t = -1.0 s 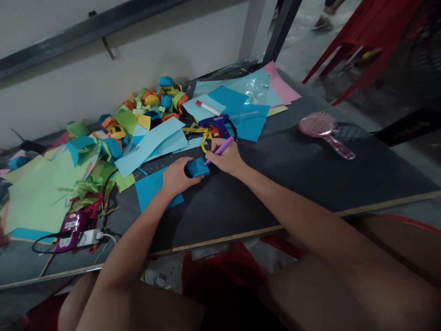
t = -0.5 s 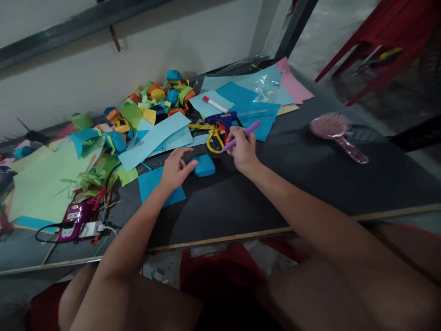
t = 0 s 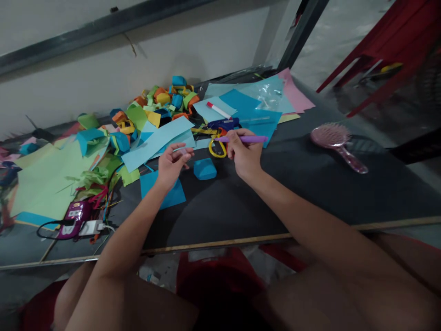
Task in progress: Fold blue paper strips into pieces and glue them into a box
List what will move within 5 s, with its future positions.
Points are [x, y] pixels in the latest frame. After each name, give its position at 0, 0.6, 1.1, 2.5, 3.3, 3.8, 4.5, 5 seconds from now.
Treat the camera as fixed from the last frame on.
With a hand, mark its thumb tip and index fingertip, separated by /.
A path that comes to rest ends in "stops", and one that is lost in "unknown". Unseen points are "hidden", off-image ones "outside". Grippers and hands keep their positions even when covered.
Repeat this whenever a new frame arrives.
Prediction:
purple pen: [243, 140] [219, 148] [215, 150] [208, 159] [176, 145] [178, 149] [181, 154] [181, 154]
dark blue glue gun: [225, 124] [225, 124] [225, 124] [225, 124] [227, 125] [240, 119] stops
left hand: [190, 154]/[184, 147] [196, 158]/[195, 152] [194, 157]/[196, 157] [199, 168]/[200, 162] [171, 151]/[169, 150] [198, 126]/[198, 120] [127, 174]/[128, 167] [131, 179]/[127, 175]
right hand: [230, 131]/[229, 139] [221, 141]/[209, 151] [214, 144]/[217, 151] [202, 165]/[210, 169] [230, 137]/[238, 129] [252, 129]/[257, 127] [240, 129]/[272, 105] [236, 133]/[256, 103]

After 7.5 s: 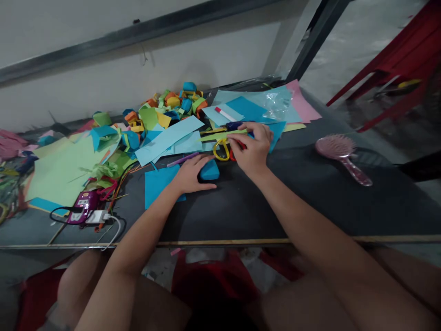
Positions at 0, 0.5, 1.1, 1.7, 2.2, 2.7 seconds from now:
lime green paper rectangle: [224, 135] [217, 137] [207, 146] stops
long light blue paper sheet: [169, 140] [169, 140] [173, 137] [178, 139] stops
left hand: [216, 186]/[215, 159] [211, 179]/[208, 150] [145, 153]/[148, 152] [140, 152]/[133, 142] [135, 150]/[134, 149] [122, 151]/[122, 152]
right hand: [231, 137]/[227, 137] [227, 142]/[223, 141] [220, 151]/[215, 147] [223, 147]/[217, 145] stops

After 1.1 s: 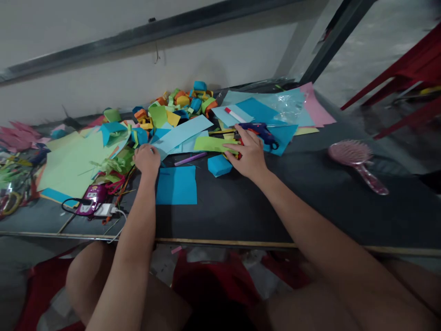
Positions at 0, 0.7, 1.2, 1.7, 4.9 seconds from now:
long light blue paper sheet: [182, 134] [189, 135] [189, 135] [189, 135] [156, 113]
left hand: [152, 149]/[155, 148] [147, 147]/[141, 138] [142, 145]/[141, 145] [130, 146]/[129, 147] [141, 118]/[134, 111]

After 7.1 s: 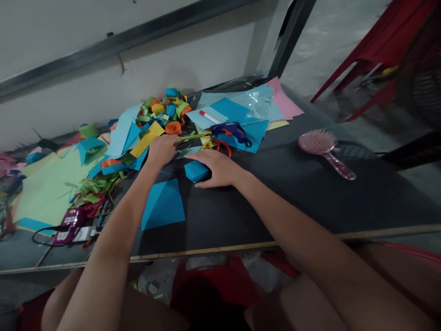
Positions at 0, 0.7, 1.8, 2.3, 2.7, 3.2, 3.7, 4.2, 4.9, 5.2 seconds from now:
blue paper box: [196, 171] [187, 156] [187, 156] [187, 156] [187, 158] [136, 153] [133, 162] stops
lime green paper rectangle: [192, 137] [201, 177] [190, 194] [168, 196] stops
small light blue paper strip: hidden hidden hidden hidden hidden [189, 155] [194, 154] [201, 140] [196, 146] [191, 150]
left hand: [173, 143]/[177, 141] [200, 182]/[190, 191] [183, 180]/[194, 176] [192, 170]/[178, 146] [195, 172]/[179, 145] [148, 156]/[121, 147] [167, 163]/[161, 152] [183, 194]/[183, 167] [182, 189]/[182, 162] [177, 171]/[174, 158]
right hand: [195, 185]/[184, 157] [206, 161]/[203, 162] [203, 164]/[200, 165] [202, 162]/[201, 152] [198, 168]/[200, 163] [198, 166]/[198, 146] [211, 151]/[208, 149] [219, 141]/[219, 147] [213, 146]/[214, 153] [209, 147]/[212, 158]

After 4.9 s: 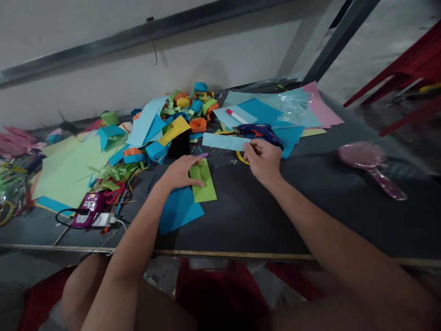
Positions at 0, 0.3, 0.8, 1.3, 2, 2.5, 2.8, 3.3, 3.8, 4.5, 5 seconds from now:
purple pen: [198, 157] [197, 155] [198, 154] [197, 155] [185, 157] stops
lime green paper rectangle: [203, 182] [203, 182] [203, 182] [203, 182] [203, 182] [203, 182] [203, 182] [213, 185] [210, 180] stops
small light blue paper strip: [226, 142] [222, 145] [227, 140] [219, 149] [218, 145] stops
long blue paper strip: hidden hidden hidden hidden hidden [196, 135] [195, 130] [192, 121] [200, 156] [221, 172] [215, 162]
left hand: [204, 185]/[206, 158] [201, 166]/[198, 152] [198, 158]/[198, 156] [193, 159]/[194, 157] [214, 184]/[216, 179] [215, 181]/[217, 181] [216, 181]/[215, 182] [215, 180]/[218, 176] [204, 157]/[206, 150] [207, 156]/[211, 156] [200, 162]/[202, 162]
right hand: [245, 144]/[243, 151] [243, 144]/[243, 156] [249, 140]/[243, 151] [232, 159]/[224, 158] [202, 143]/[199, 140] [194, 137]/[195, 132] [202, 126]/[203, 127] [198, 125]/[204, 120] [203, 154]/[212, 155] [227, 147]/[228, 144] [229, 157]/[225, 130]

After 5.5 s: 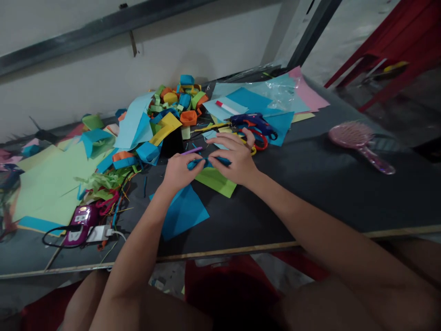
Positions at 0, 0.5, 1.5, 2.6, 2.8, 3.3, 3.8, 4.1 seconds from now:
long blue paper strip: [207, 162] [206, 163] [206, 163] [216, 185] [224, 210] [214, 211] [204, 180] [198, 186]
short blue paper piece: hidden hidden hidden [214, 147] [213, 148] [208, 134] stops
left hand: [203, 160]/[203, 163] [206, 157]/[204, 158] [204, 155]/[204, 158] [227, 177]/[216, 189] [239, 204]/[229, 208] [225, 214]/[230, 198] [203, 167]/[207, 165] [205, 168]/[209, 168]
right hand: [209, 156]/[208, 163] [207, 156]/[207, 161] [209, 154]/[208, 159] [223, 142]/[223, 121] [215, 153]/[208, 129] [210, 168]/[204, 145] [211, 182]/[205, 171] [214, 180]/[208, 182]

